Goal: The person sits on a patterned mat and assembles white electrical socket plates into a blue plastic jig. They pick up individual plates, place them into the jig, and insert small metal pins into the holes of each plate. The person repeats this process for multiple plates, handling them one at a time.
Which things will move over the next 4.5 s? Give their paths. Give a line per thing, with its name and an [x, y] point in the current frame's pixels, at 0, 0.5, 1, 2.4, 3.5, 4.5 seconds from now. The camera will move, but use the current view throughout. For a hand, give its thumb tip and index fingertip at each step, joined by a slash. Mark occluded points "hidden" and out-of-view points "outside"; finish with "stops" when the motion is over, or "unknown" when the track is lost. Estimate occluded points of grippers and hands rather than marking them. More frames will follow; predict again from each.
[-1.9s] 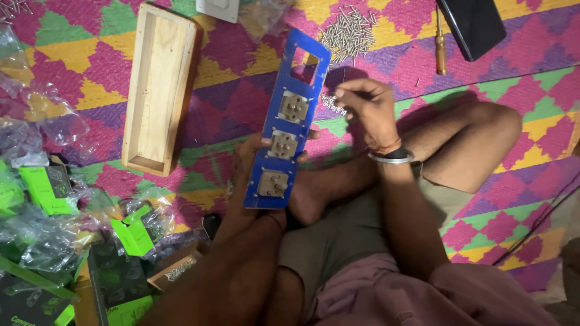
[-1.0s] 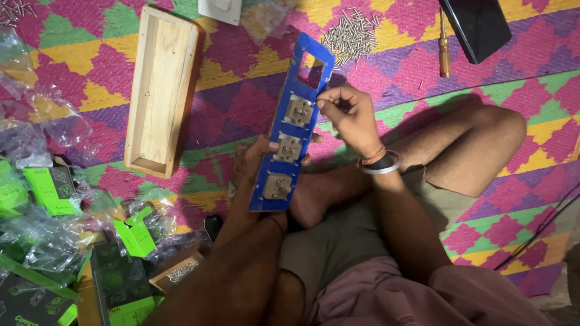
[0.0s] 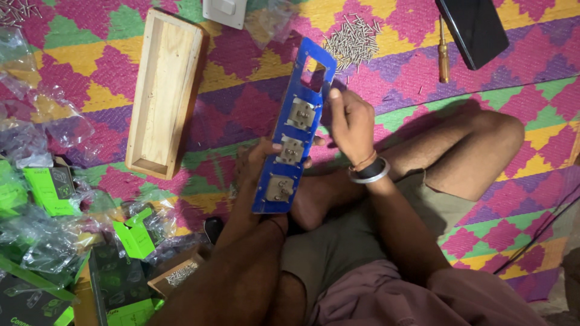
blue plastic switchboard panel: [295, 129] [290, 127] [285, 125] [301, 118] [292, 111] [300, 111]
left hand: [278, 147]/[306, 133] [268, 144]/[305, 126] [262, 137]/[304, 116] [273, 132]/[292, 114] [259, 128]/[289, 111] [274, 128]/[285, 105]
right hand: [328, 94]/[334, 107] [338, 99]/[324, 102] [337, 103]/[323, 96] [336, 89]/[340, 71] [350, 104]/[353, 91] [322, 114]/[319, 113]

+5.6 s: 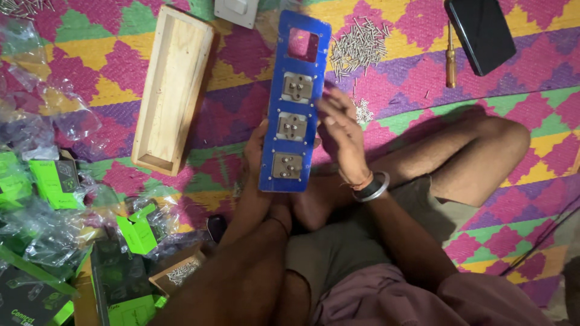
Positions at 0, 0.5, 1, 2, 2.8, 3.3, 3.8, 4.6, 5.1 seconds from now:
blue plastic switchboard panel: [295, 104] [290, 105] [295, 104] [322, 113] [317, 119] [319, 118] [320, 120] [326, 135] [285, 90]
left hand: [263, 118]/[299, 109] [262, 120]/[300, 107] [268, 120]/[294, 104] [308, 129]/[311, 105] [310, 122]/[315, 97] [310, 124]/[316, 97] [311, 124]/[315, 98] [331, 150]/[328, 116] [297, 142]/[246, 87]
right hand: [330, 122]/[318, 111] [356, 102]/[352, 95] [333, 104]/[332, 100] [325, 112]/[324, 104] [320, 110]/[323, 106] [325, 96]/[333, 87] [324, 101]/[333, 93] [370, 79]/[366, 95] [339, 68]/[334, 70]

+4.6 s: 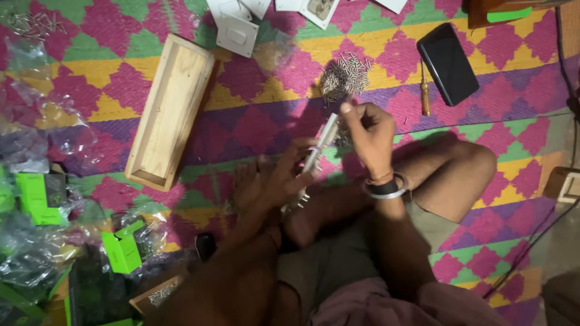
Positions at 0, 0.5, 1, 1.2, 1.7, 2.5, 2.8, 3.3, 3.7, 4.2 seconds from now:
blue plastic switchboard panel: [315, 156] [278, 113] [251, 131] [257, 135] [259, 135] [278, 132] [282, 131] [285, 124] [286, 129] [281, 132]
left hand: [320, 170]/[317, 138] [288, 161]/[242, 109] [268, 164]/[219, 125] [274, 168]/[229, 126] [278, 166]/[236, 125] [292, 166]/[261, 122] [293, 168]/[261, 122] [290, 167]/[286, 126] [293, 164]/[308, 119] [269, 150]/[282, 109]
right hand: [355, 106]/[352, 120] [327, 95]/[323, 97] [278, 94]/[275, 82] [285, 98]/[282, 84] [318, 110]/[314, 106] [310, 113]/[319, 108] [311, 116]/[321, 110] [328, 102]/[333, 108] [329, 105]/[327, 106] [359, 118]/[359, 118]

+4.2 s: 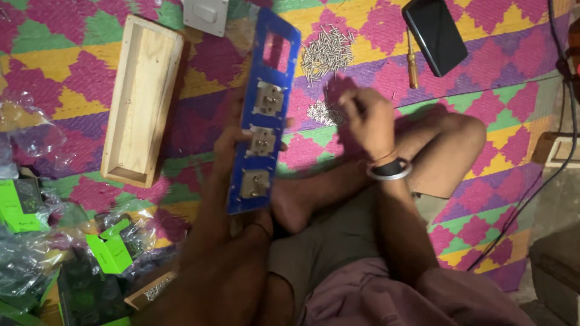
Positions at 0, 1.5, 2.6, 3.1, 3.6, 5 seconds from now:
blue plastic switchboard panel: [265, 116] [297, 136] [297, 137] [296, 135] [278, 108] [258, 143]
white socket plate: outside outside outside outside outside [310, 114]
left hand: [252, 136]/[263, 92] [288, 149]/[292, 104] [289, 152]/[294, 105] [280, 144]/[298, 112] [281, 145]/[260, 83] [269, 165]/[260, 106]
right hand: [346, 95]/[346, 96] [307, 106]/[306, 103] [311, 96]/[319, 85] [320, 84]/[325, 75] [354, 80]/[332, 90] [319, 120]/[306, 92]

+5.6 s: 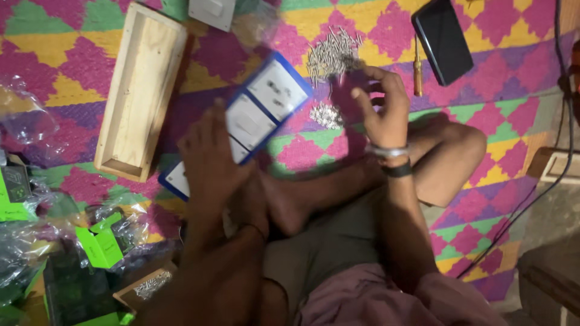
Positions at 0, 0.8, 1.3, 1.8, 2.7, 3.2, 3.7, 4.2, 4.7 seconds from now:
blue plastic switchboard panel: [237, 127] [253, 134] [257, 137] [249, 140] [253, 123] [250, 135] [256, 134] [260, 134] [247, 133]
white socket plate: [277, 91] [295, 98] [300, 101] [289, 100] [278, 88] [291, 99] [298, 99] [299, 97] [279, 90]
left hand: [253, 161]/[219, 101] [267, 159]/[241, 106] [271, 161]/[249, 107] [265, 155]/[239, 107] [260, 130]/[231, 81] [270, 158]/[242, 107] [272, 160]/[249, 107] [275, 161]/[250, 108] [269, 157]/[231, 109]
right hand: [344, 100]/[354, 74] [337, 103]/[337, 101] [326, 108]/[326, 103] [310, 94]/[313, 91] [327, 69]/[329, 72] [340, 90]/[342, 86] [313, 122]/[310, 117] [304, 122]/[317, 114] [347, 64]/[356, 56]

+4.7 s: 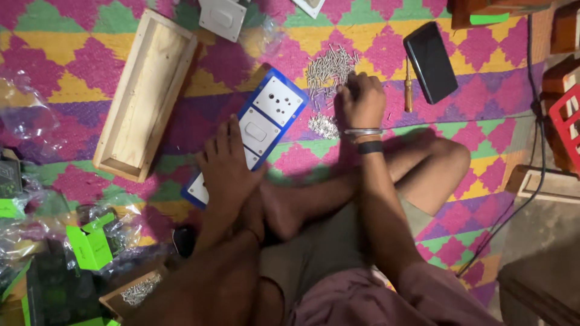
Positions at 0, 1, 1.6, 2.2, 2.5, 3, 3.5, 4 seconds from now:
blue plastic switchboard panel: [246, 139] [268, 151] [257, 147] [257, 147] [263, 148] [267, 155] [263, 145] [262, 143]
white socket plate: [278, 101] [316, 125] [300, 114] [299, 114] [307, 116] [310, 125] [307, 116] [304, 117]
left hand: [265, 164]/[231, 116] [276, 179]/[269, 124] [270, 174]/[252, 120] [270, 173]/[253, 120] [273, 174]/[260, 119] [278, 176]/[273, 123] [276, 174]/[268, 119] [281, 173]/[280, 112]
right hand: [343, 80]/[351, 73] [322, 105]/[327, 101] [353, 68]/[358, 68] [354, 73]/[360, 75] [346, 101]/[347, 98] [306, 120]/[306, 111] [336, 107]/[330, 110] [332, 110]/[324, 107]

